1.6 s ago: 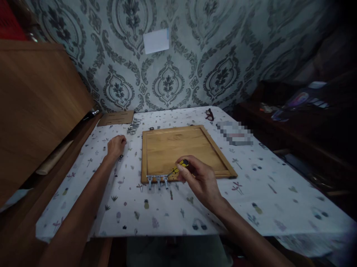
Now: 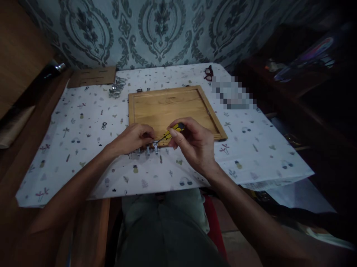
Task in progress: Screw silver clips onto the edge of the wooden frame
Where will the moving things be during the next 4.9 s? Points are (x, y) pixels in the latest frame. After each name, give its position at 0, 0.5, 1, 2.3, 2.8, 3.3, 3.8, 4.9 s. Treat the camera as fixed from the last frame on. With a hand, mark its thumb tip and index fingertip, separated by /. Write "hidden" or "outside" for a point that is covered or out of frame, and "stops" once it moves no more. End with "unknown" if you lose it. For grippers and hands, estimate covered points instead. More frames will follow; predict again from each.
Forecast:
yellow and black screwdriver: (170, 134) (171, 135) (171, 135) (170, 136) (169, 137) (168, 136) (168, 132) (158, 132)
left hand: (152, 140)/(155, 141) (152, 140)/(156, 142) (153, 139)/(153, 143) (159, 136)/(156, 140) (160, 158)/(152, 144) (160, 155)/(154, 144) stops
right hand: (168, 131)/(170, 129) (169, 131)/(170, 130) (168, 132)/(170, 131) (168, 134)/(168, 132) (168, 134)/(168, 133) (166, 134)/(167, 133) (169, 127)/(170, 125) (155, 130)/(160, 121)

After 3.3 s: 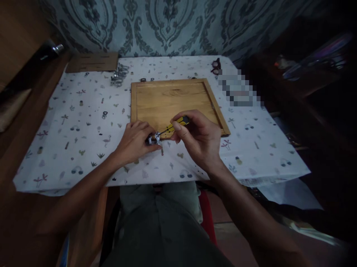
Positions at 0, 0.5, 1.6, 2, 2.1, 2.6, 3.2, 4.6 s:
yellow and black screwdriver: (173, 126) (174, 121) (165, 121) (161, 118) (161, 118) (162, 116) (164, 119) (164, 125)
right hand: (172, 124)/(173, 123) (176, 116)/(177, 115) (162, 119)/(168, 109) (155, 113)/(166, 109) (154, 113)/(169, 107) (154, 108)/(169, 103) (159, 110)/(174, 107) (162, 117)/(167, 111)

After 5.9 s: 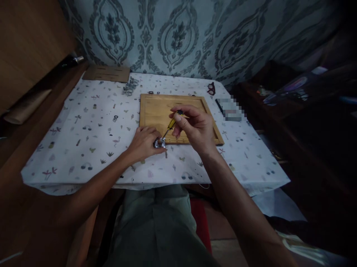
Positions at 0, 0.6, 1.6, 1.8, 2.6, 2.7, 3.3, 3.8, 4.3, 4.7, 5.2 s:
yellow and black screwdriver: (172, 124) (177, 122) (188, 124) (187, 124) (180, 123) (179, 125) (179, 128) (180, 129) (182, 125) (179, 127) (178, 127)
right hand: (173, 117)/(172, 111) (176, 116)/(177, 112) (192, 119)/(197, 117) (190, 120)/(194, 119) (178, 125)/(179, 115) (175, 127)/(179, 121) (175, 127)/(180, 125) (178, 128)/(185, 125) (181, 123)/(187, 122) (174, 126)/(184, 125) (173, 127)/(175, 124)

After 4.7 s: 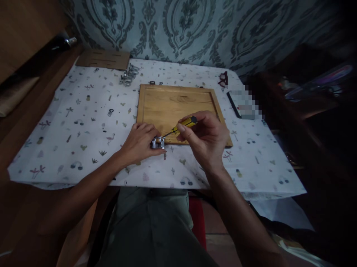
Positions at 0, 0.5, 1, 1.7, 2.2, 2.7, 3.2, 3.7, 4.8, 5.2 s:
yellow and black screwdriver: (179, 128) (178, 128) (186, 127) (184, 128) (180, 134) (181, 126) (179, 128) (175, 128) (185, 126) (176, 125)
right hand: (174, 127)/(186, 125) (171, 128)/(175, 123) (183, 123)/(190, 125) (179, 125)/(186, 126) (173, 135)/(178, 131) (175, 123)/(186, 119) (173, 125)/(186, 123) (166, 128)/(176, 124) (181, 121)/(191, 121) (171, 121)/(180, 120)

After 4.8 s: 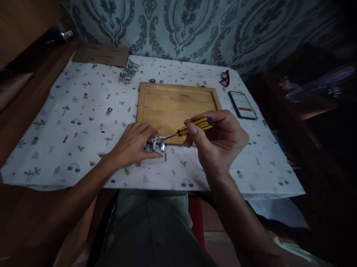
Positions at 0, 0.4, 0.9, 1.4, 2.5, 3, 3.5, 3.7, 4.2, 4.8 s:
yellow and black screwdriver: (189, 129) (179, 127) (174, 123) (170, 126) (165, 124) (162, 122) (166, 121) (170, 120) (164, 122) (170, 124)
left hand: (164, 158)/(156, 137) (159, 154)/(153, 138) (158, 153)/(153, 138) (158, 153)/(153, 138) (157, 152)/(153, 138) (157, 152)/(153, 137) (157, 156)/(151, 132) (152, 154)/(146, 134) (152, 153)/(145, 136) (156, 156)/(150, 135)
right hand: (185, 124)/(195, 124) (173, 123)/(183, 122) (169, 120)/(177, 119) (165, 123)/(173, 121) (159, 124)/(165, 117) (159, 126)/(160, 114) (158, 126)/(169, 115) (163, 122)/(176, 113) (157, 125)/(169, 114) (164, 127)/(176, 115)

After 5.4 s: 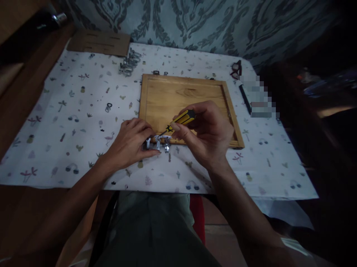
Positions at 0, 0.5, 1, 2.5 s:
yellow and black screwdriver: (175, 125) (174, 125) (206, 125) (184, 127)
right hand: (169, 128)/(180, 116) (163, 127)/(181, 125) (206, 118)/(226, 122) (179, 129)/(190, 123)

